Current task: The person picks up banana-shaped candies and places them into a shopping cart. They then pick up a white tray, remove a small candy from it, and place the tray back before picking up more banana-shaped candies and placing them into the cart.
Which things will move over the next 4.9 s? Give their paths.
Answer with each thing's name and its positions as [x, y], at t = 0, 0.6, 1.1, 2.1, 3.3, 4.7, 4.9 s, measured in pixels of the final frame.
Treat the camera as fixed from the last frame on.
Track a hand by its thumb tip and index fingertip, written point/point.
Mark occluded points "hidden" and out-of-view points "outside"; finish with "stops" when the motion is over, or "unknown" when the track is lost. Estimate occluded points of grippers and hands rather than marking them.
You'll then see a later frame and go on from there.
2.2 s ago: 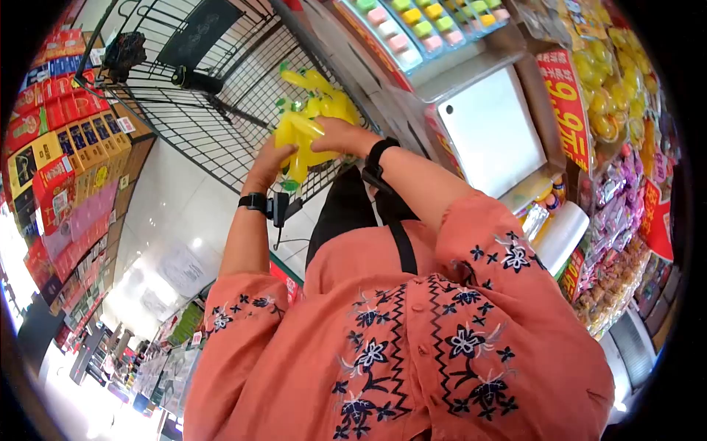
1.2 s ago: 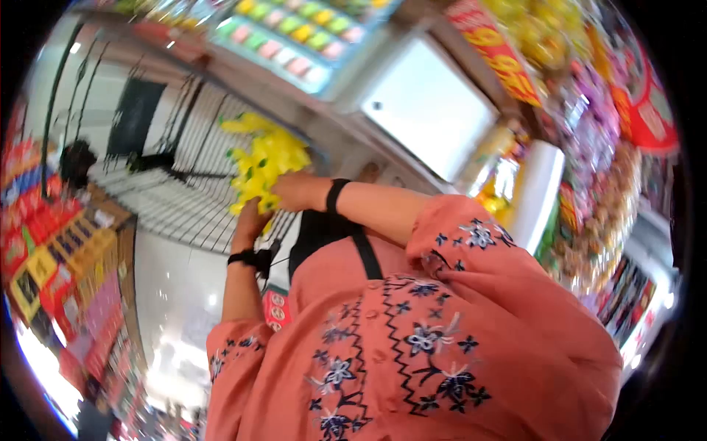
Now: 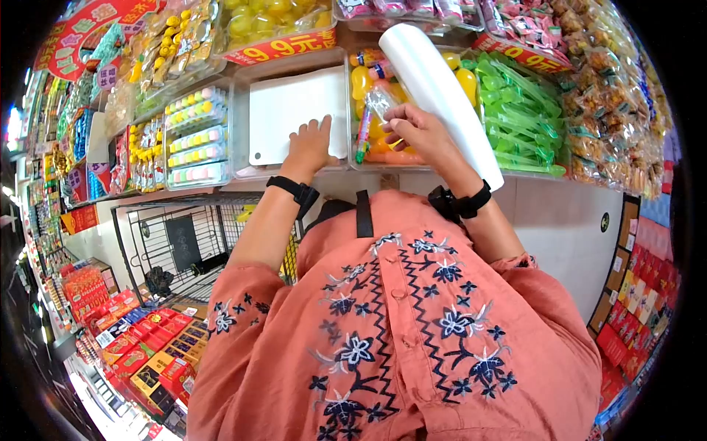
white flat tray insert: [297, 115] [295, 114] [299, 116] [297, 117] [298, 113] [251, 101] [258, 105]
left hand: [334, 162]/[327, 118] [324, 160]/[330, 126] [289, 132]/[273, 122] [257, 144]/[244, 142] [235, 153]/[226, 137] [228, 148]/[221, 139] [231, 148]/[208, 136]
right hand: [394, 123]/[387, 122] [387, 122]/[380, 122] [343, 150]/[340, 144] [328, 140]/[327, 133] [275, 160]/[273, 154] [229, 122]/[241, 106] [239, 130]/[246, 114]

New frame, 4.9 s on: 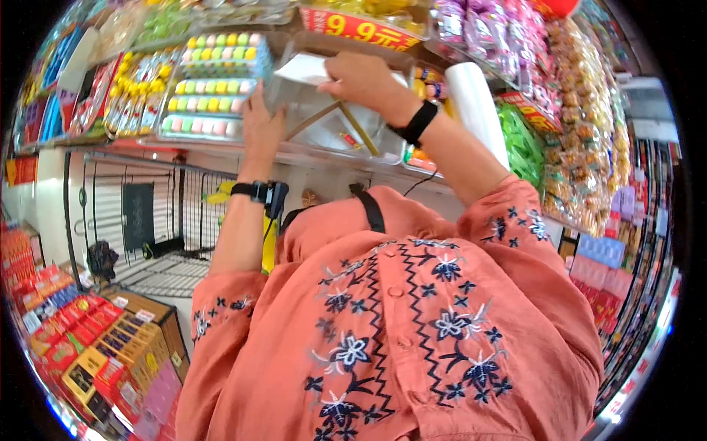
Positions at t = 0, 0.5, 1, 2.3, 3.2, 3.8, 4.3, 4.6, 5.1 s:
white flat tray insert: [326, 73] [348, 83] [347, 77] [348, 78] [345, 95] [344, 99] stops
clear crumpled plastic wrapper: hidden hidden [432, 117] [344, 126] [341, 136] hidden hidden hidden hidden
left hand: [285, 105]/[260, 81] [299, 94]/[291, 80] [303, 76]/[293, 65] [300, 81]/[292, 69] [294, 120]/[290, 105] [322, 136]/[315, 121] [327, 137]/[314, 130] [328, 129]/[313, 129] [323, 121]/[311, 127]
right hand: [323, 87]/[336, 75] [420, 73]/[424, 71] [442, 127]/[450, 123] [360, 134]/[364, 138] [402, 135]/[404, 143] [383, 135]/[384, 133] [366, 147]/[372, 150] [367, 146]/[372, 150] [374, 144]/[371, 145]

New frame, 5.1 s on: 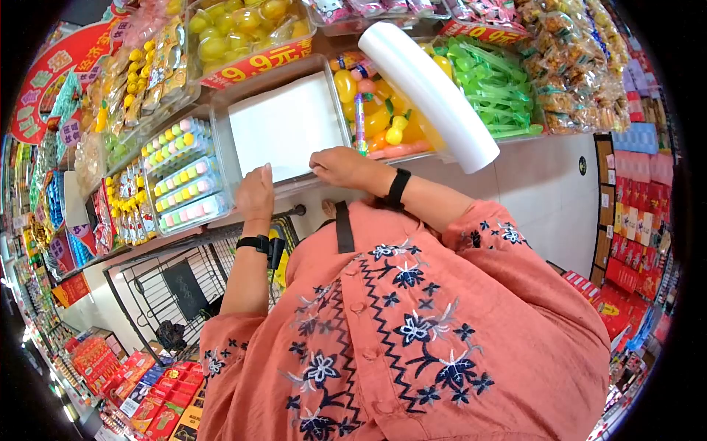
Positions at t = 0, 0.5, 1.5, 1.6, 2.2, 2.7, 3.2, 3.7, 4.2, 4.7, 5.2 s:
yellow banana-shaped candy with green leaf: hidden hidden hidden hidden hidden hidden hidden hidden hidden [238, 282] [203, 262]
left hand: [268, 168]/[265, 174] [266, 166]/[263, 172] [264, 169]/[263, 171] [264, 168]/[263, 171] [265, 170]/[262, 172] [264, 169]/[260, 169] [231, 251]/[230, 246] [258, 275]/[254, 275] [287, 256]/[279, 253] [223, 287]/[235, 282] [177, 262]/[198, 253]
right hand: [315, 169]/[316, 168] [364, 109]/[362, 111] [359, 130]/[357, 131] [359, 132]/[357, 131] [356, 140]/[355, 129] [364, 133]/[362, 122] [266, 208]/[261, 196] [261, 206]/[258, 197] [233, 226]/[230, 216] [232, 232]/[233, 226] [200, 249]/[210, 250]

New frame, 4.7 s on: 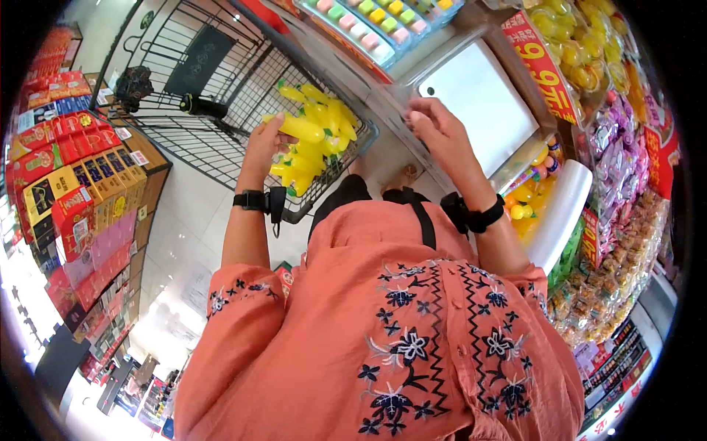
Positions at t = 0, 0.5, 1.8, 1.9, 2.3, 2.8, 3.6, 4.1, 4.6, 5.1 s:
yellow banana-shaped candy with green leaf: [298, 128] [397, 104] [544, 125] [543, 124] [548, 132] [541, 144] [509, 159] [506, 162] [482, 124] [457, 81]
left hand: [281, 114]/[292, 122] [371, 56]/[393, 86] [521, 102]/[519, 135] [517, 100]/[516, 139] [532, 114]/[527, 153] [552, 150]/[536, 134] [512, 158]/[497, 151] [507, 165]/[497, 144] [489, 135]/[481, 111] [461, 89]/[457, 73]
right hand: [417, 115]/[411, 107] [453, 112]/[424, 112] [586, 156]/[572, 133] [585, 155]/[573, 130] [582, 155]/[573, 127] [567, 153]/[558, 130] [543, 172]/[538, 165] [539, 173]/[533, 165] [537, 165]/[531, 158] [505, 138]/[499, 133]

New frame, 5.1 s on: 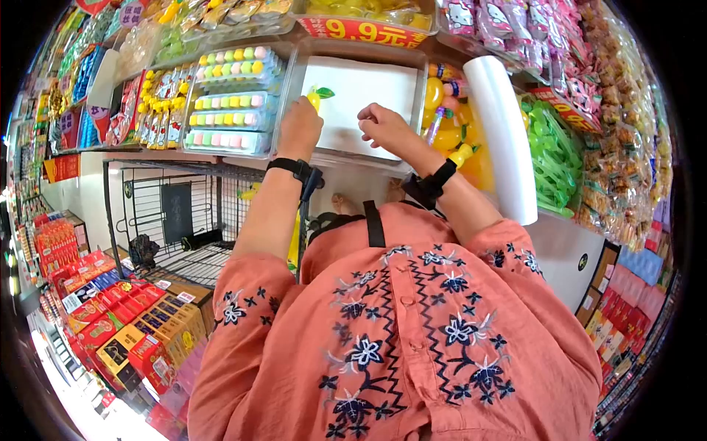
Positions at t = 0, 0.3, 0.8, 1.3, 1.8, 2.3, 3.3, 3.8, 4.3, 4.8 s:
yellow banana-shaped candy with green leaf: hidden hidden hidden hidden hidden [268, 208] [282, 157] [310, 156] [317, 140] [344, 124]
left hand: [315, 115]/[303, 106] [308, 121]/[299, 114] [205, 205]/[209, 204] [279, 200]/[271, 203] [289, 195]/[284, 198] [265, 216]/[272, 213] [269, 177]/[274, 159] [260, 115]/[274, 111] [308, 141]/[309, 136] [306, 121]/[295, 115]
right hand: [361, 122]/[360, 121] [336, 134]/[337, 130] [293, 147]/[293, 151] [272, 186]/[276, 188] [294, 174]/[298, 176] [274, 180]/[278, 181] [273, 137]/[275, 135] [308, 134]/[305, 128] [323, 113]/[315, 110] [339, 110]/[343, 108]

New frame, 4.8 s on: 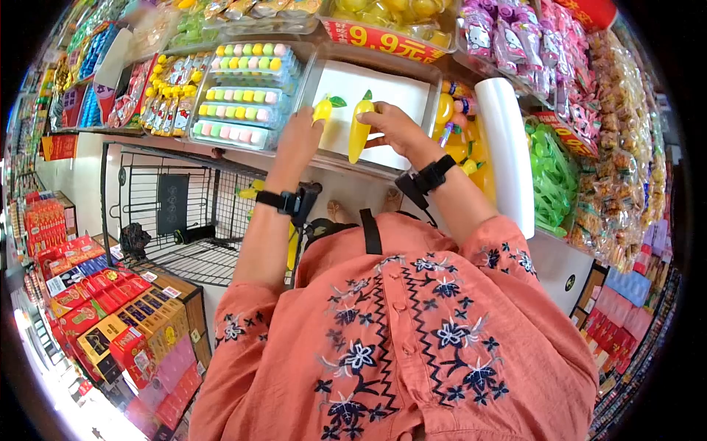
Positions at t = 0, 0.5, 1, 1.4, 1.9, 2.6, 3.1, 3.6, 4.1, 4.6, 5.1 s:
yellow banana-shaped candy with green leaf: [320, 117] [328, 100] [331, 75] stops
yellow banana-shaped candy with green leaf: [360, 129] [362, 111] [347, 88] [346, 89] [347, 89] [342, 84] [350, 87] [376, 116] [397, 122] [425, 103] [451, 113]
left hand: [322, 122]/[310, 115] [336, 110]/[321, 100] [334, 77]/[325, 72] [330, 86]/[326, 71] [332, 85]/[332, 69] [335, 98]/[328, 88] [339, 89]/[332, 87] [314, 77]/[319, 86] [317, 85]/[324, 100] [369, 90]/[359, 76] [390, 107]/[383, 102]
right hand: [358, 114]/[359, 114] [356, 99]/[362, 99] [342, 78]/[353, 75] [347, 82]/[359, 77] [345, 86]/[362, 82] [339, 81]/[350, 88] [354, 73]/[351, 87] [380, 105]/[380, 112] [412, 112]/[391, 115] [416, 130]/[401, 92] [427, 118]/[445, 74]

